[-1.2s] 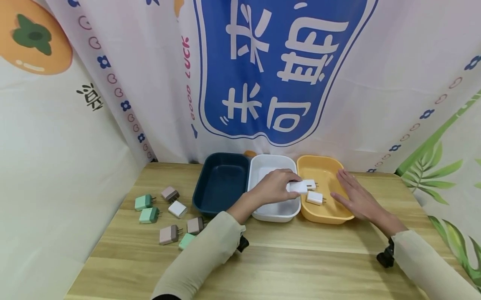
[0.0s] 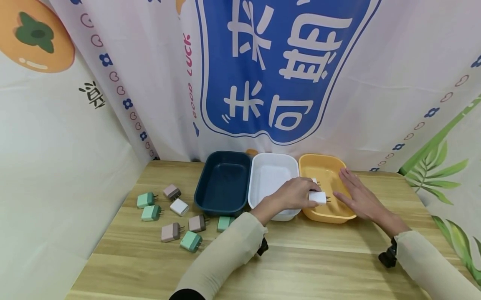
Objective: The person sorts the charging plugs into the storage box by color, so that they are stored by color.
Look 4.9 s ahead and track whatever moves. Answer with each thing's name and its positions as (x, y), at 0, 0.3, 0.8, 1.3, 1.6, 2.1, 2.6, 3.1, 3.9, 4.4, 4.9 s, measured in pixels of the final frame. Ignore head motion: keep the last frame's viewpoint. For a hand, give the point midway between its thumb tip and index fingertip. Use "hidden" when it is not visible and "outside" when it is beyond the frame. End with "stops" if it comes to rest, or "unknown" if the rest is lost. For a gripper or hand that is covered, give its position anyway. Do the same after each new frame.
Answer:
left hand: (312, 198) (312, 199) (309, 197) (299, 195) (295, 196) (279, 197) (258, 195) (234, 191) (197, 187) (182, 193) (175, 202)

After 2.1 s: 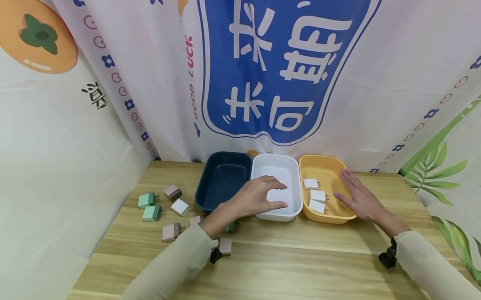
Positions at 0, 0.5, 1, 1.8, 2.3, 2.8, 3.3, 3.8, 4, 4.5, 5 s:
left hand: (280, 197) (259, 195) (235, 191) (198, 188) (183, 193) (176, 202) (175, 205) (176, 205) (177, 205) stops

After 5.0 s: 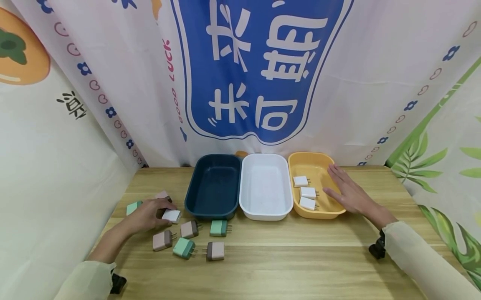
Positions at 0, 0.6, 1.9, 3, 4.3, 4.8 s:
white charging plug: (171, 215) (167, 213) (172, 190) (207, 185) (255, 187) (270, 188)
left hand: (168, 216) (165, 213) (169, 191) (204, 187) (252, 189) (266, 190)

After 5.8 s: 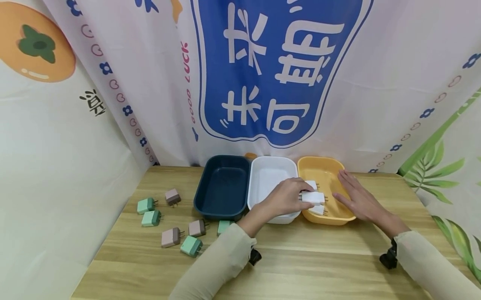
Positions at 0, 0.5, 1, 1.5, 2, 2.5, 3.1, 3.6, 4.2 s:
white charging plug: (311, 197) (322, 201) (325, 206) (328, 212) (336, 213) (336, 213) (336, 213) (336, 213) hidden
left hand: (307, 199) (317, 202) (320, 207) (324, 207) (325, 206) (313, 204) (288, 204) (267, 210) (246, 220)

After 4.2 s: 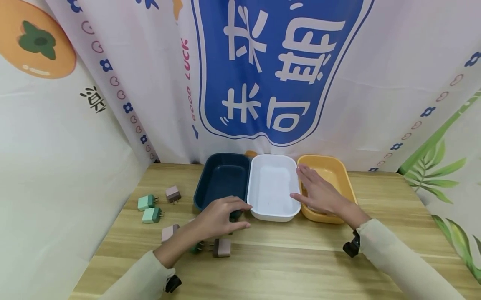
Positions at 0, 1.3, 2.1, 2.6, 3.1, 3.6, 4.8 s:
pink and brown charging plug: (222, 247) (222, 247) (223, 246) (222, 244) (223, 236) (229, 222) (249, 189)
left hand: (245, 217) (220, 242) (218, 247) (219, 244) (220, 237) (225, 224) (244, 191)

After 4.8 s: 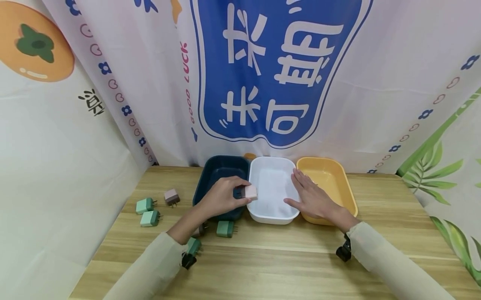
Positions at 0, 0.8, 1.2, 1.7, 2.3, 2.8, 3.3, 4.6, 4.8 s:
pink and brown charging plug: (249, 192) (257, 179) (262, 174) (266, 173) (268, 173) (268, 182) stops
left hand: (244, 193) (253, 180) (257, 175) (261, 174) (263, 174) (261, 171) (259, 172) (231, 184) (223, 185)

